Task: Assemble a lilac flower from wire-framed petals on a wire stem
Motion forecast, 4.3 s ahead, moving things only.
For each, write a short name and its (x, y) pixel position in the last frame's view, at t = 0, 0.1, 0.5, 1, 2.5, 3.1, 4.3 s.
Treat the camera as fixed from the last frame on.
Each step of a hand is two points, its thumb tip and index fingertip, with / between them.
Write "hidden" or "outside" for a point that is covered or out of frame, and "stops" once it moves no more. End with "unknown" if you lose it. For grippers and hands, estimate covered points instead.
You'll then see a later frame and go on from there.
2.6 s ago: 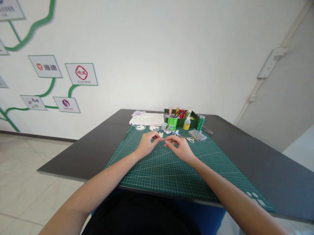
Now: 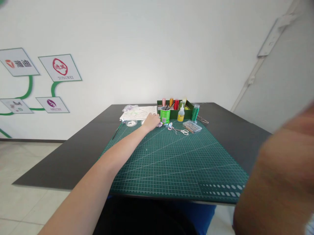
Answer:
lilac flower on wire stem: (160, 124) (160, 124) (169, 113) (170, 113) (157, 128) (164, 134) (166, 131)
small white bud sprig on wire: hidden (308, 88) (208, 102) (191, 111) (157, 141) stops
left hand: (159, 121)/(158, 124) (157, 121)/(158, 124) (166, 116)/(167, 117) (169, 116)/(171, 115) (156, 133)/(160, 126) (162, 139)/(166, 131) (168, 141)/(167, 124)

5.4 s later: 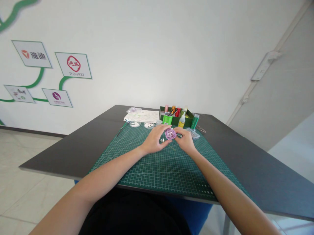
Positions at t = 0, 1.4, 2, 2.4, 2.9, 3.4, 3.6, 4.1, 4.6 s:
left hand: (173, 142)/(174, 126) (171, 141)/(174, 136) (173, 140)/(173, 135) (173, 137)/(171, 135) (173, 137)/(174, 135) (172, 137)/(174, 136) (171, 137)/(174, 137) (168, 133)/(171, 133) (170, 136)/(174, 136)

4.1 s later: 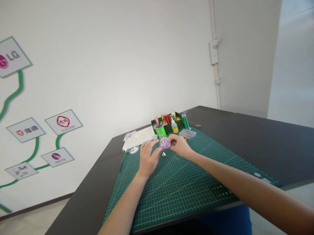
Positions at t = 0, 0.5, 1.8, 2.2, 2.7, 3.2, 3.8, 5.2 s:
left hand: (160, 150)/(163, 148) (163, 152)/(166, 150) (161, 146)/(161, 151) (167, 152)/(162, 137) (168, 152)/(164, 140) (169, 154)/(164, 141) (171, 156)/(171, 150) (159, 149)/(160, 151)
right hand: (167, 146)/(169, 146) (166, 147)/(169, 147) (165, 147)/(169, 148) (166, 148)/(170, 147) (165, 147)/(170, 147) (164, 150)/(170, 149) (164, 154)/(170, 150) (172, 156)/(173, 157)

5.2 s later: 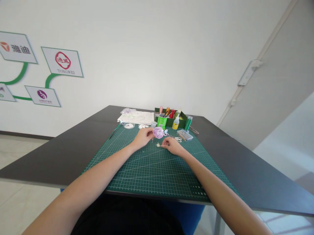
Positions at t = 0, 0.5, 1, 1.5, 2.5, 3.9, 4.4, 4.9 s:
lilac flower on wire stem: (158, 133) (157, 131) (159, 130) (156, 131) (150, 123) (144, 120) (147, 121) (161, 132)
left hand: (156, 135)/(156, 137) (155, 134)/(157, 136) (160, 135)/(161, 133) (161, 135)/(160, 133) (153, 125)/(152, 125) (148, 123)/(146, 124) (150, 125)/(148, 125) (164, 137)/(165, 135)
right hand: (162, 146)/(163, 147) (165, 146)/(166, 146) (156, 142)/(155, 143) (157, 142)/(157, 145) (163, 144)/(165, 147) (152, 153)/(154, 154) (163, 145)/(164, 146) (155, 141)/(155, 143)

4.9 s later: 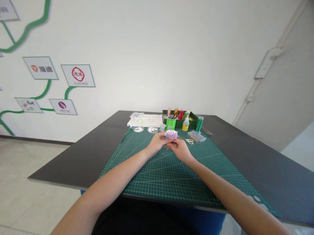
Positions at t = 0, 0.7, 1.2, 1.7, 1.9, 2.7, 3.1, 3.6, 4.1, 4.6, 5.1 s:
lilac flower on wire stem: (171, 134) (175, 136) (182, 141) (185, 144) (186, 145) (186, 143) (183, 133) (175, 123) (171, 131) (169, 134) (172, 131)
left hand: (175, 140)/(175, 138) (146, 125)/(146, 123) (131, 120)/(130, 119) (152, 122)/(155, 121) (152, 119)/(153, 119) (144, 113)/(143, 112) (158, 141)/(157, 141) (162, 124)/(159, 126) (157, 129)/(155, 132) (159, 132)/(160, 135) (161, 135)/(165, 134)
right hand: (166, 144)/(166, 146) (169, 142)/(168, 143) (172, 143)/(172, 146) (174, 144)/(174, 147) (175, 145)/(175, 147) (173, 145)/(171, 148) (171, 139)/(168, 145) (168, 130)/(166, 134) (161, 136)/(157, 137) (159, 137)/(158, 134) (162, 135)/(162, 137)

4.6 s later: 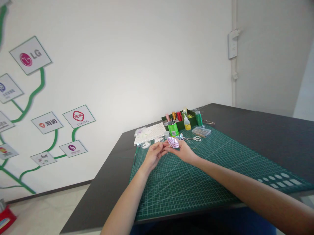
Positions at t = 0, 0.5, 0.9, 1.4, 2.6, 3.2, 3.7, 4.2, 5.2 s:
lilac flower on wire stem: (173, 142) (174, 138) (177, 135) (171, 142) (169, 139) stops
left hand: (163, 144)/(166, 146) (166, 146)/(170, 142) (155, 141)/(155, 137) (175, 154)/(173, 148) (170, 151)/(168, 147) (171, 153)/(169, 150) (171, 153)/(169, 150) (170, 151)/(170, 151) (169, 149)/(168, 150)
right hand: (165, 149)/(164, 146) (167, 146)/(169, 147) (170, 143)/(173, 148) (167, 152)/(168, 153) (170, 155)/(169, 152) (172, 147)/(172, 150) (172, 146)/(171, 147) (172, 145)/(171, 146) (172, 150)/(167, 144)

